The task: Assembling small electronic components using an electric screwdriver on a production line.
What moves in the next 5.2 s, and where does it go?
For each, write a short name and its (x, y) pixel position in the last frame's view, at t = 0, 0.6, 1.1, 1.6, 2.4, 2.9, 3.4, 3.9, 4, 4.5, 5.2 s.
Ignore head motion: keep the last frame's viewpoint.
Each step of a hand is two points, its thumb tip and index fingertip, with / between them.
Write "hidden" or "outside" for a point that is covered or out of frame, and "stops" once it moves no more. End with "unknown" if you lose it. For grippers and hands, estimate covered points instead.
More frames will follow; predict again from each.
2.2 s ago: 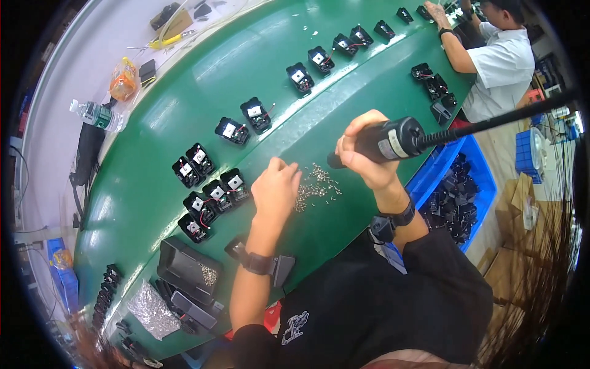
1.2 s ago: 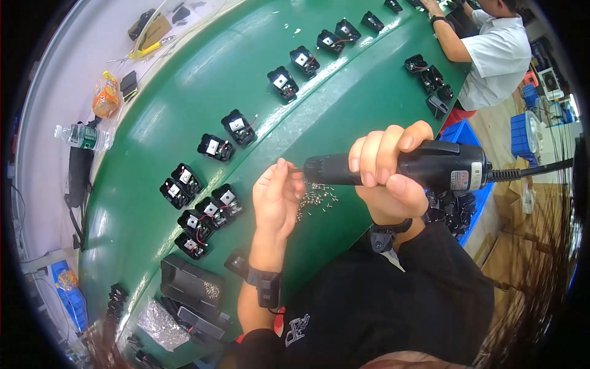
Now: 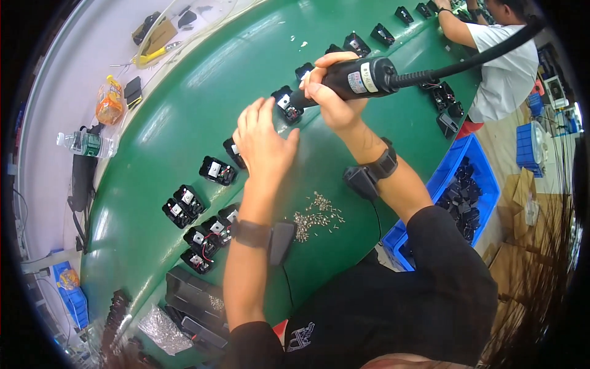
black electric screwdriver: (346, 81) (334, 74) (327, 66) (323, 73) (307, 63) (315, 82) (356, 150) (364, 170) (354, 180) (329, 185) (356, 228)
black plastic housing with wires: (287, 104) (285, 105) (284, 106) (283, 109) (279, 112) (280, 116) (250, 144) (236, 161) stops
left hand: (294, 130)/(274, 104) (293, 123)/(277, 93) (291, 119)/(278, 97) (291, 125)/(279, 101) (287, 128)/(275, 105) (289, 128)/(274, 107) (259, 154)/(239, 125) (302, 232)/(294, 216) (300, 231)/(296, 219) (290, 220)/(286, 220) (242, 226)/(249, 230)
right hand: (310, 84)/(321, 60) (302, 81)/(308, 56) (297, 78)/(299, 53) (291, 79)/(295, 65) (283, 78)/(283, 65) (282, 94)/(287, 78) (319, 163)/(326, 142) (329, 172)/(336, 155) (321, 178)/(325, 162) (301, 190)/(300, 176) (309, 259)/(314, 232)

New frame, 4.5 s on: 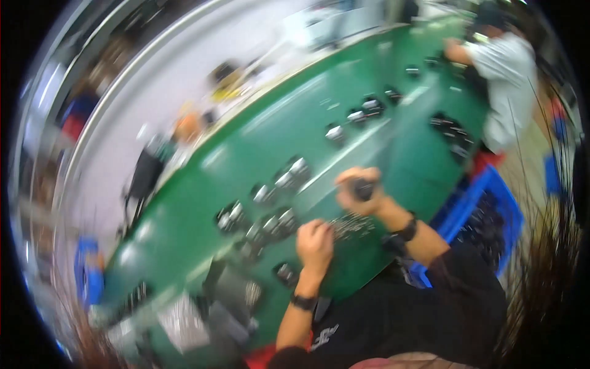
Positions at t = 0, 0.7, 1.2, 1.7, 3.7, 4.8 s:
black electric screwdriver: (360, 190) (375, 197) (403, 194) (409, 184) (351, 116) (413, 184)
black plastic housing with wires: (336, 135) (336, 135) (336, 135) (336, 135) (327, 142) (318, 140)
left hand: (330, 229)/(328, 228) (292, 224)/(297, 229) (307, 208)/(316, 211) (319, 201)/(324, 202) (331, 161)/(319, 137) (319, 228)/(320, 222)
right hand: (341, 195)/(341, 182) (344, 215)/(348, 193) (387, 205)/(396, 180) (401, 196)/(411, 170) (331, 121)/(334, 108) (394, 194)/(402, 172)

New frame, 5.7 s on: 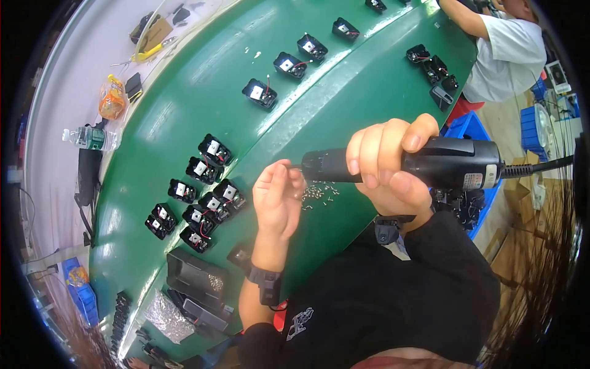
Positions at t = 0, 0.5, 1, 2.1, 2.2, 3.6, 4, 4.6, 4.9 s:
black electric screwdriver: (404, 163) (369, 41) (327, 36) (309, 40) (309, 40) (386, 187) (401, 178) (416, 175) (424, 172)
black plastic housing with wires: (289, 65) (289, 65) (291, 70) (286, 74) (287, 74) (269, 86) stops
pile of small silver screws: (318, 193) (318, 193) (318, 193) (318, 193) (318, 193) (318, 193) (306, 188) (324, 183) (324, 177)
left hand: (276, 169)/(284, 162) (304, 95)/(290, 72) (298, 84)/(279, 60) (294, 87)/(276, 67) (293, 87)/(275, 67) (281, 227)/(277, 223) (292, 206)/(287, 199) (340, 192)/(307, 155) (334, 180)/(332, 167)
right hand: (395, 184)/(413, 141) (339, 38)/(348, 17) (297, 40)/(304, 24) (283, 50)/(287, 37) (283, 51)/(286, 37) (356, 211)/(356, 172) (367, 194)/(370, 162) (378, 194)/(385, 159) (387, 190)/(397, 154)

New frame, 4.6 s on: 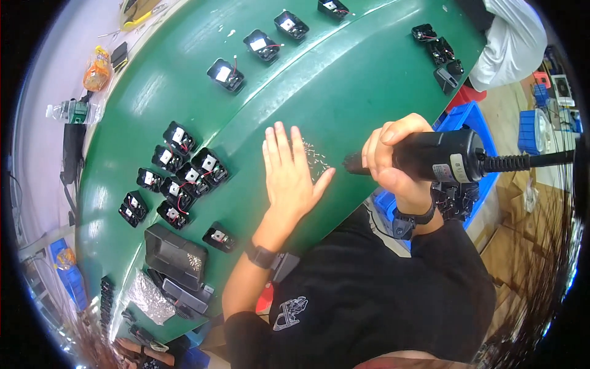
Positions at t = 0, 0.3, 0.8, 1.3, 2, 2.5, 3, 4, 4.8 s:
black electric screwdriver: (419, 157) (428, 154) (437, 151) (444, 151) (435, 150) (432, 156) (380, 222) (392, 51) outside
black plastic housing with wires: (291, 26) (291, 26) (291, 26) (291, 26) (291, 26) (291, 26) (291, 26) (291, 26) (279, 43)
pile of small silver screws: (313, 159) (313, 152) hidden hidden hidden (297, 145) (295, 163) stops
left hand: (330, 169)/(296, 127) (324, 157)/(322, 143) (330, 157)/(329, 145) (326, 157)/(324, 152) (315, 160)/(313, 157) (316, 167)/(316, 164) (265, 207)/(264, 199) (319, 172)/(307, 142) (285, 61)/(277, 30)
right hand: (373, 174)/(384, 134) (384, 172)/(398, 130) (392, 165)/(405, 128) (397, 160)/(411, 125) (388, 163)/(399, 127) (384, 168)/(397, 134) (358, 246)/(385, 200) (376, 45)/(405, 2) outside

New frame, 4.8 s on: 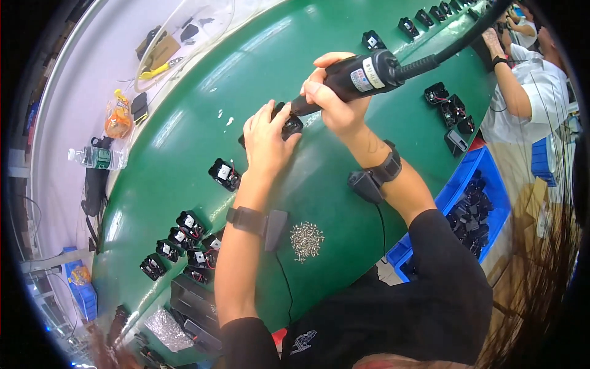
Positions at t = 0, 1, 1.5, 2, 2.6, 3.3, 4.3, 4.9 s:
black electric screwdriver: (347, 81) (312, 101) (282, 119) (328, 148) (332, 214) (310, 108) (310, 97) (304, 173)
black plastic housing with wires: (288, 123) (273, 134) (260, 145) (246, 158) stops
left hand: (295, 137)/(286, 105) (279, 149)/(265, 136) (267, 152)/(262, 149) (277, 188)/(266, 171) (274, 229)/(275, 227) (284, 243)/(282, 243) (283, 227)/(282, 226) (263, 213)/(265, 202)
right hand: (310, 84)/(317, 61) (285, 120)/(284, 99) (266, 136)/(268, 117) (286, 164)/(292, 140) (310, 225)/(304, 192) (283, 111)/(288, 93) (301, 88)/(296, 72) (305, 168)/(298, 135)

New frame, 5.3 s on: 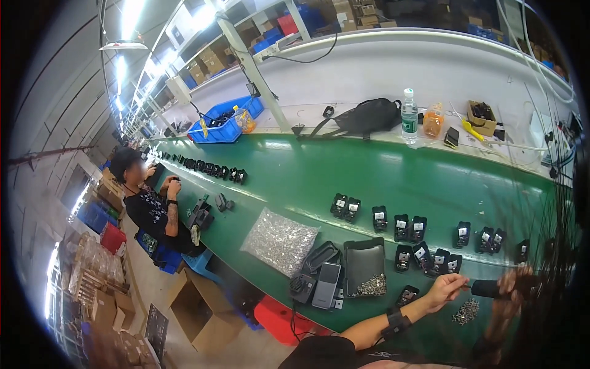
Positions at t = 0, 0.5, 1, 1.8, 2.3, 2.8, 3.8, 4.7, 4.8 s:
black electric screwdriver: (505, 289) (513, 287) (524, 297) (525, 327) (521, 307) (529, 308) (526, 242) (507, 217) (503, 215)
black plastic housing with wires: (497, 241) (497, 241) (497, 241) (497, 241) (497, 241) (497, 241) (484, 242) (481, 247) (479, 245)
left hand: (462, 279)/(469, 280) (465, 278)/(467, 270) (172, 204)/(166, 196) (438, 269)/(446, 265) (430, 251)/(430, 264) (459, 263)/(464, 267) (476, 253)/(486, 228) (475, 255)/(479, 240) (476, 256)/(483, 235)
right hand: (515, 290)/(518, 277) (526, 289)/(530, 274) (537, 305)/(543, 285) (508, 339)/(523, 317) (510, 310)/(523, 289) (520, 314)/(530, 294) (516, 235)/(524, 226) (495, 219)/(497, 213) (494, 220)/(496, 213)

